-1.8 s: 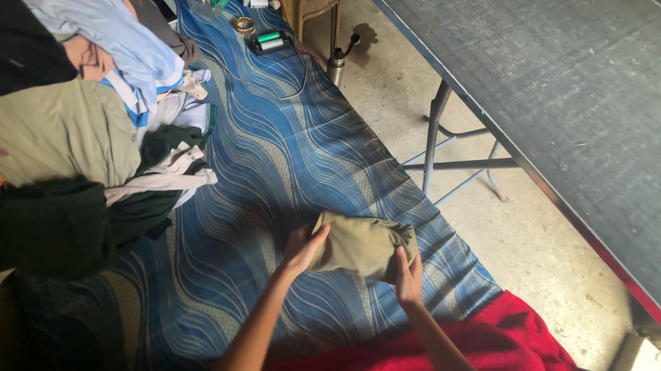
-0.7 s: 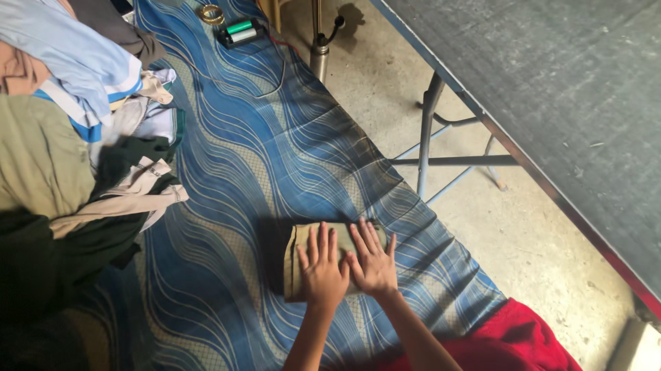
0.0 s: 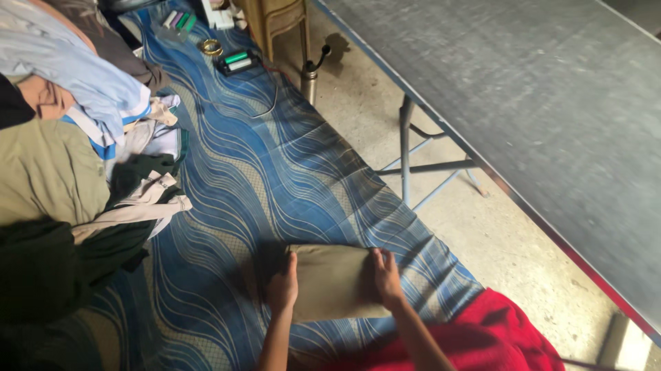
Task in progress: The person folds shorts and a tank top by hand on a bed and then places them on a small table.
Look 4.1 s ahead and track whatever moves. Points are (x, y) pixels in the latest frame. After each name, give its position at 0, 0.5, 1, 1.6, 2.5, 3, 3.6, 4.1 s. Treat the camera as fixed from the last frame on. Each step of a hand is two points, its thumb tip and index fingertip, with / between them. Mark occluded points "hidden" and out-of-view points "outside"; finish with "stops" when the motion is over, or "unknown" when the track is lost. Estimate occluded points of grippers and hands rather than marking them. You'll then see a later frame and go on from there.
olive green shorts: (336, 282) (544, 136) (574, 147) (563, 138) hidden hidden hidden (586, 155)
black shorts with neon green trim: hidden hidden hidden hidden outside outside outside (238, 217)
left hand: (294, 250)/(290, 273) (499, 65)/(459, 99) (556, 94)/(564, 80) (554, 147)/(560, 123) (166, 175)/(164, 156) outside outside outside
right hand: (377, 248)/(376, 246) (641, 130)/(615, 132) (628, 154)/outside (559, 169)/(579, 142) (233, 203)/(218, 159) (2, 173)/outside outside/(29, 2) (294, 179)/(269, 159)

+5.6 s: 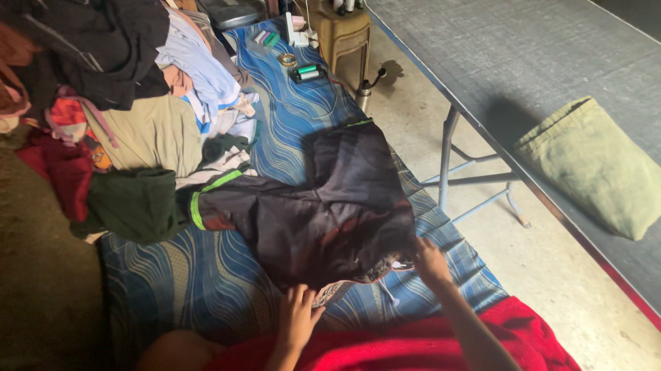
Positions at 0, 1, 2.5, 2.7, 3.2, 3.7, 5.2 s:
black shorts with neon green trim: (320, 211) (320, 228) (316, 229) (310, 240) (326, 246) (342, 227) (349, 252)
left hand: (323, 307)/(315, 292) (359, 286)/(337, 239) (305, 271)/(312, 269) (337, 248)/(343, 247) (363, 211)/(366, 197) (366, 144)/(357, 136) (334, 323)/(334, 305)
right hand: (411, 252)/(413, 237) (407, 215)/(403, 215) (406, 235)/(404, 203) (380, 222)/(359, 179) (383, 187)/(379, 173) (411, 155)/(421, 122) (380, 330)/(377, 294)

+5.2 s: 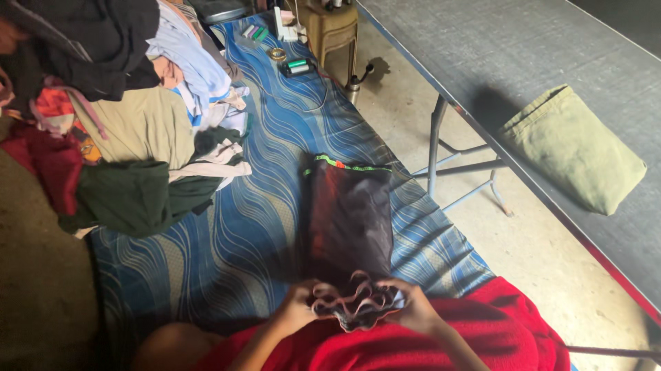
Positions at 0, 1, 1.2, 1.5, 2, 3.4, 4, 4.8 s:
black shorts with neon green trim: (351, 237) (346, 201) (349, 205) (356, 230) (373, 231) (511, 143) (553, 141) (535, 105)
left hand: (336, 309)/(335, 291) (321, 251)/(332, 209) (315, 243)/(325, 221) (319, 241)/(313, 222) (337, 219)/(336, 215) (476, 92)/(477, 93) (539, 86)/(508, 100) (541, 38)/(537, 15)
right hand: (380, 315)/(376, 281) (368, 244)/(358, 214) (377, 243)/(370, 220) (394, 250)/(390, 233) (419, 215)/(412, 198) (604, 161)/(570, 157) (631, 154)/(640, 162) (598, 117)/(627, 125)

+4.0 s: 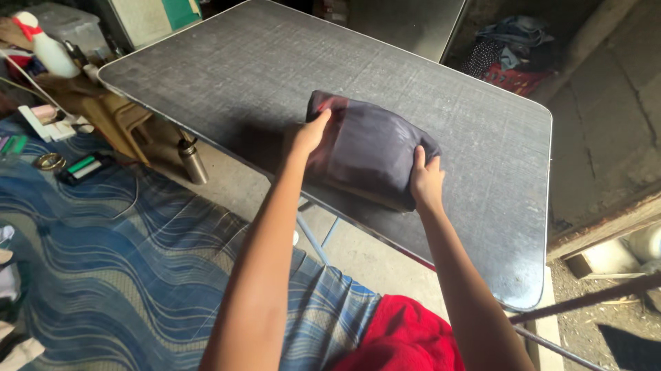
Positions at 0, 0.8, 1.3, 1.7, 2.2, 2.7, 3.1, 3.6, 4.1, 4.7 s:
black shorts with neon green trim: (370, 149) (337, 124) (329, 129) (346, 100) (335, 115) (330, 128) (328, 127) (331, 117) stops
left hand: (327, 111)/(314, 127) (297, 73)/(281, 52) (295, 165)/(325, 109) (310, 106)/(345, 77) (304, 147)/(330, 100) (327, 101)/(318, 83) (325, 99)/(315, 84) (231, 124)/(232, 107) outside outside
right hand: (420, 147)/(432, 148) (385, 123)/(409, 121) (348, 183)/(361, 118) (386, 128)/(378, 90) (365, 163)/(361, 109) (346, 117)/(352, 95) (348, 117)/(350, 99) (283, 152)/(278, 117) (7, 343)/outside outside

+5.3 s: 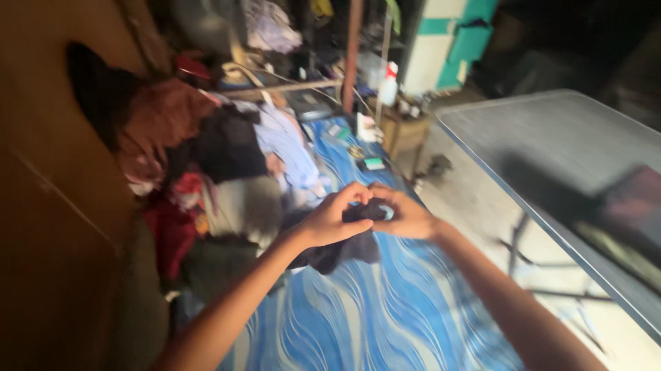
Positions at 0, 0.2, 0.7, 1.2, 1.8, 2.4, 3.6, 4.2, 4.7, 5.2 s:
dark shorts with white drawstring: (341, 242) (418, 294) outside (453, 322) (425, 355) (417, 350) (419, 294) (431, 291) (404, 249) (421, 260)
left hand: (371, 221)/(367, 199) (403, 286)/(395, 251) (489, 308)/(462, 294) (397, 272)/(398, 274) (381, 284)/(374, 273) (360, 279)/(345, 269) (461, 214)/(447, 192) (413, 181)/(411, 170) (404, 161)/(409, 156) (408, 160)/(406, 150)
right hand: (371, 225)/(363, 204) (454, 233)/(451, 208) (553, 346)/(505, 270) (541, 246)/(526, 241) (488, 289)/(476, 277) (508, 297)/(509, 280) (504, 217)/(483, 194) (479, 212)/(468, 184) (474, 219)/(472, 194) (478, 180)/(482, 164)

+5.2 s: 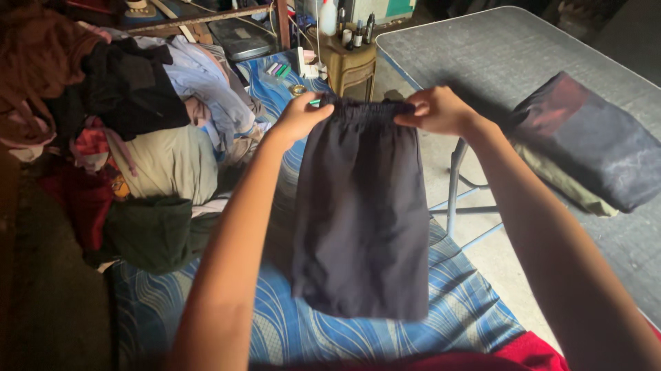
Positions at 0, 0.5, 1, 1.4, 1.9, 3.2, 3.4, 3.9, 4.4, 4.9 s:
dark shorts with white drawstring: (362, 211) (373, 229) (368, 283) (366, 263) (365, 261) (363, 236) (371, 214) (362, 259) stops
left hand: (330, 109)/(329, 99) (323, 265)/(339, 231) (345, 320)/(340, 299) (336, 227)/(325, 214) (322, 283)/(302, 283) (331, 216)/(335, 216) (339, 205)/(335, 208) (316, 282)/(330, 273) (338, 249)/(327, 237) (342, 256)/(335, 237)
right hand: (399, 124)/(405, 107) (452, 280)/(429, 246) (415, 326)/(411, 292) (389, 232)/(397, 212) (421, 281)/(434, 283) (395, 224)/(387, 222) (400, 217)/(400, 208) (417, 281)/(407, 264) (390, 253)/(404, 236) (390, 256)/(392, 239)

